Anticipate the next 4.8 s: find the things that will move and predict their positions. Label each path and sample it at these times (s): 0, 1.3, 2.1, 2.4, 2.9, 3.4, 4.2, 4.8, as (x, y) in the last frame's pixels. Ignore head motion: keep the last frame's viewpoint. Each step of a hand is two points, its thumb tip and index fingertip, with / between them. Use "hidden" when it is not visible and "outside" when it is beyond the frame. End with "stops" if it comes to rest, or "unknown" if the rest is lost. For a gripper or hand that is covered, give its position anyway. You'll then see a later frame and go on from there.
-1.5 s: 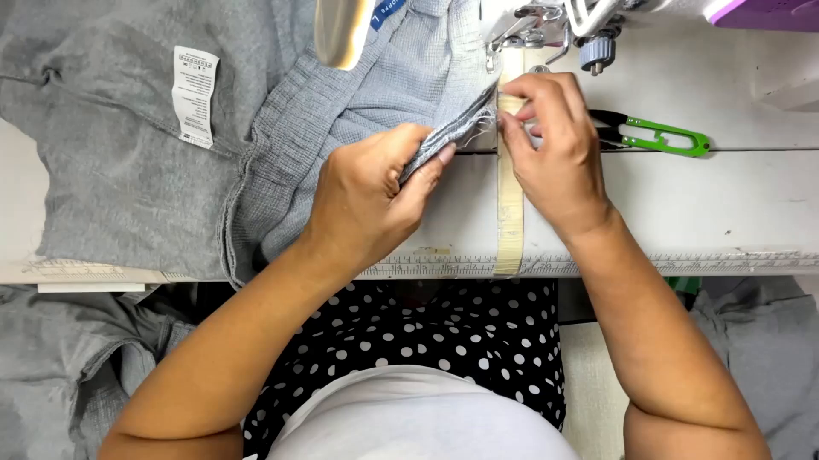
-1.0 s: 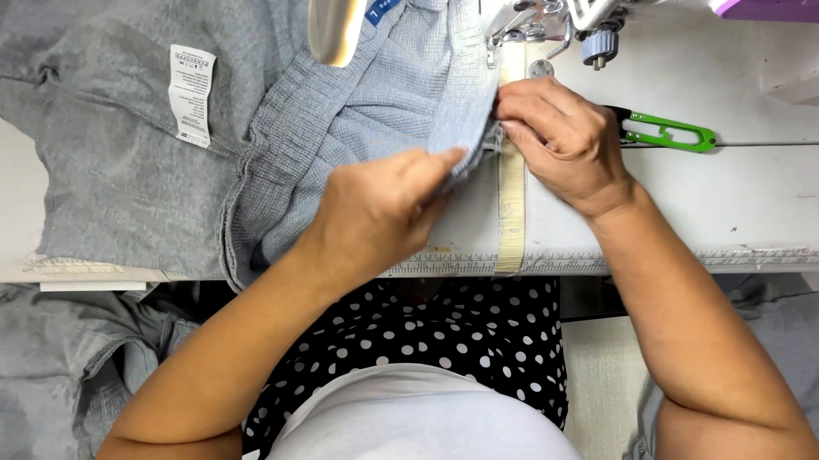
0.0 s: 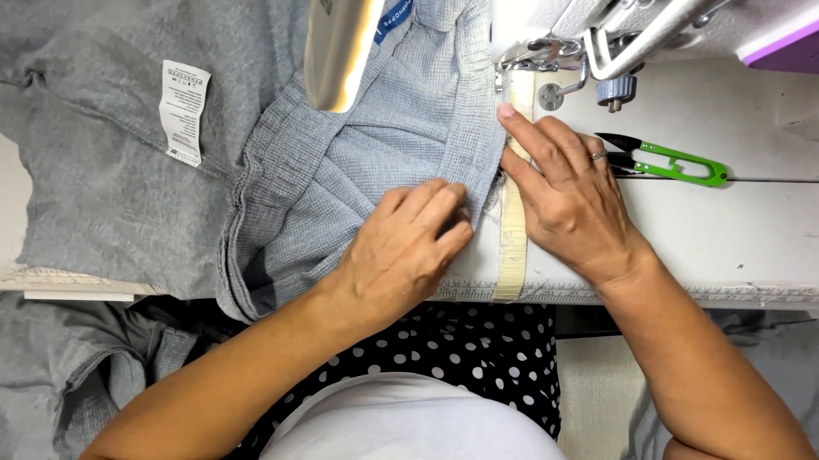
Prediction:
gray shorts with ribbed waistband: (256, 138) (246, 134) (247, 127) (242, 129) (235, 133) (232, 135) (242, 133) (249, 123)
left hand: (460, 228)/(461, 226) (464, 222)/(474, 206) (438, 176)/(450, 177) (436, 186)/(461, 171) (452, 211)/(453, 210) (456, 219)/(465, 214) (468, 201)/(474, 200) (485, 180)/(489, 178)
right hand: (533, 161)/(506, 148) (524, 132)/(500, 119) (520, 126)/(502, 112) (516, 128)/(506, 131) (515, 146)/(492, 137) (514, 162)/(492, 154) (528, 145)/(488, 126) (543, 122)/(496, 106)

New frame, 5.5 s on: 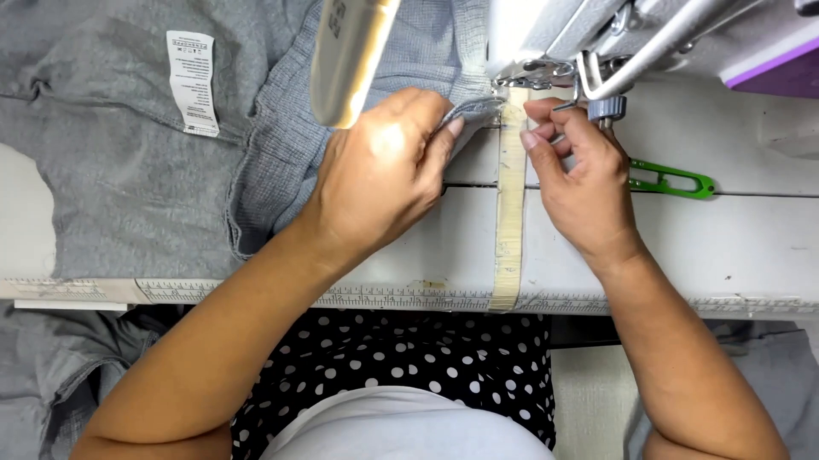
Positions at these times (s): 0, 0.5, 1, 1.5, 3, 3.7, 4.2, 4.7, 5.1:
gray shorts with ribbed waistband: (256, 118) (263, 129) (262, 122) (262, 116) (277, 167) (258, 208) stops
left hand: (454, 124)/(423, 142) (516, 210)/(477, 196) (463, 175)/(478, 129) (469, 161)/(482, 111) (446, 217)/(460, 166) (410, 178)/(409, 151) (468, 261)/(453, 182) (470, 265)/(450, 180) (468, 268)/(449, 183)
right hand: (528, 136)/(530, 116) (493, 208)/(493, 187) (497, 202)/(484, 188) (502, 180)/(486, 168) (510, 195)/(498, 177) (472, 212)/(478, 187) (493, 226)/(503, 199) (476, 187)/(487, 166) (476, 193)/(479, 171)

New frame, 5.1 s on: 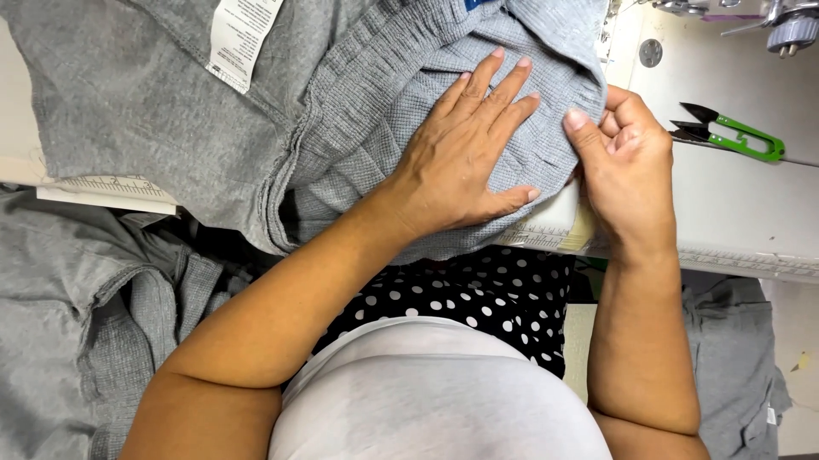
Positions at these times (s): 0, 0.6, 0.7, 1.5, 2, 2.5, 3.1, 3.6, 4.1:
gray shorts with ribbed waistband: (317, 105) (321, 102) (322, 100) (329, 102) (328, 101) (310, 75) (312, 85) stops
left hand: (534, 196)/(534, 100) (543, 192)/(539, 101) (541, 192)/(539, 99) (534, 194)/(536, 92) (534, 191)/(533, 94) outside (515, 90)/(491, 82) (502, 67)/(490, 94) (486, 60)/(493, 61)
right hand: (573, 113)/(576, 89) (564, 140)/(559, 130) (564, 140)/(559, 125) (624, 66)/(607, 60) (632, 60)/(612, 67) (504, 135)/(494, 130) (540, 95)/(538, 138) (553, 94)/(535, 116) (549, 110)/(533, 99)

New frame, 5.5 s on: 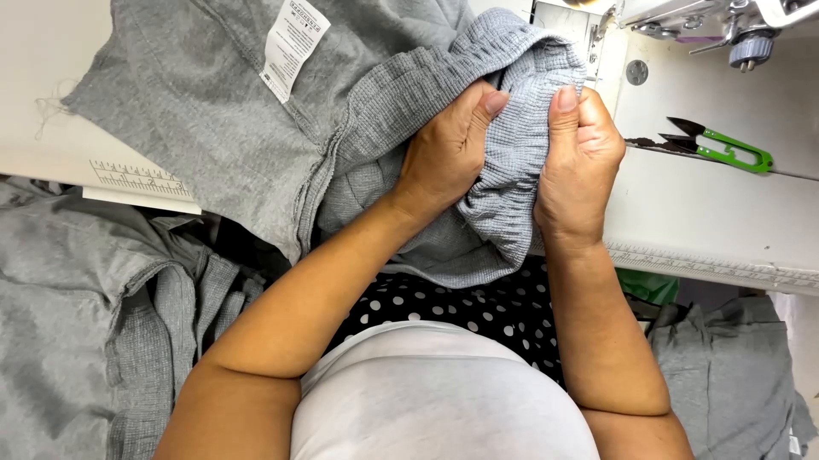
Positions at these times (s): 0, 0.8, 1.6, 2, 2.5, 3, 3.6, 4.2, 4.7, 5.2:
gray shorts with ribbed waistband: (343, 121) (337, 108) (350, 96) (357, 108) (360, 107) (364, 108) (376, 111) (370, 111) (380, 109) (365, 130)
left hand: (498, 96)/(493, 122) (398, 150)/(382, 112) (508, 150)/(476, 123) (479, 123)/(482, 148) (482, 126)/(491, 148) (501, 138)/(506, 142) (505, 154)/(503, 148) (503, 93)/(499, 120) (527, 145)/(522, 153) outside
right hand: (565, 89)/(566, 137) (577, 107)/(550, 70) (524, 124)/(510, 142) (536, 120)/(514, 140) (546, 126)/(525, 148) (548, 122)/(521, 135) (578, 102)/(552, 117) (553, 124)/(532, 137) (574, 81)/(551, 108) (455, 171)/(466, 176)

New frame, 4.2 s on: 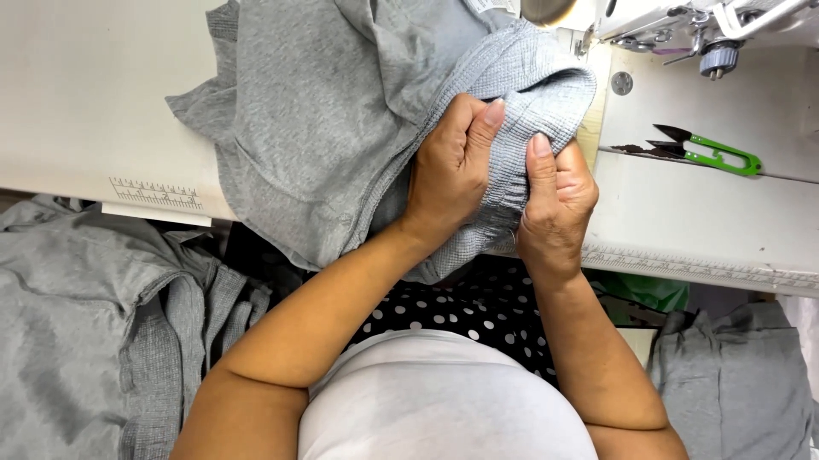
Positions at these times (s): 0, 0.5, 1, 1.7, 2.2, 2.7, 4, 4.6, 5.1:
gray shorts with ribbed waistband: (377, 128) (386, 127) (373, 142) (387, 117) (393, 121) (387, 133) (390, 137) (321, 133) (322, 121)
left hand: (494, 107)/(493, 132) (519, 153)/(515, 162) (402, 1)/(370, 1) (511, 130)/(491, 136) (503, 126)/(495, 150) (521, 166)/(510, 171) (505, 101)/(527, 120) (80, 129)/(76, 119) (483, 110)/(463, 120)
right hand: (542, 135)/(524, 148) (559, 98)/(540, 122) (455, 179)/(465, 183) (560, 135)/(529, 152) (561, 132)/(534, 139) (549, 119)/(544, 115) (572, 114)/(550, 125) (504, 177)/(481, 151) (485, 232)/(477, 239)

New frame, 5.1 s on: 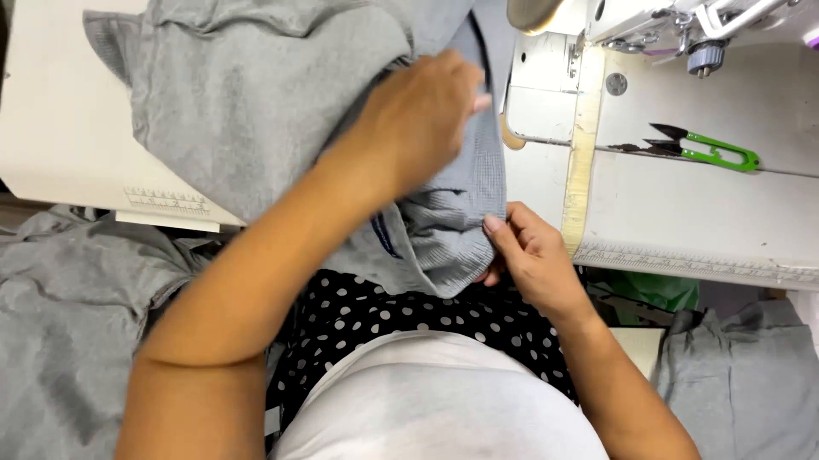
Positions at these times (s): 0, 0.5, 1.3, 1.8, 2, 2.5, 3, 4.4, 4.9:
gray shorts with ribbed waistband: (320, 115) (346, 115) (360, 117) (362, 116) (360, 115) (361, 120) (372, 122) (352, 133) (372, 125)
left hand: (480, 97)/(461, 108) (479, 168)/(461, 134) (482, 151)/(475, 150) (482, 153)/(474, 153) (481, 151)/(475, 154) (499, 178)/(478, 163) (502, 112)/(491, 128) outside (513, 98)/(501, 111)
right hand: (486, 221)/(479, 228) (520, 141)/(506, 141) (568, 132)/(543, 143) (568, 134)/(545, 145) (569, 137)/(545, 148) (533, 106)/(523, 107) (555, 109)/(545, 136) (518, 135)/(510, 111) (581, 111)/(554, 134)

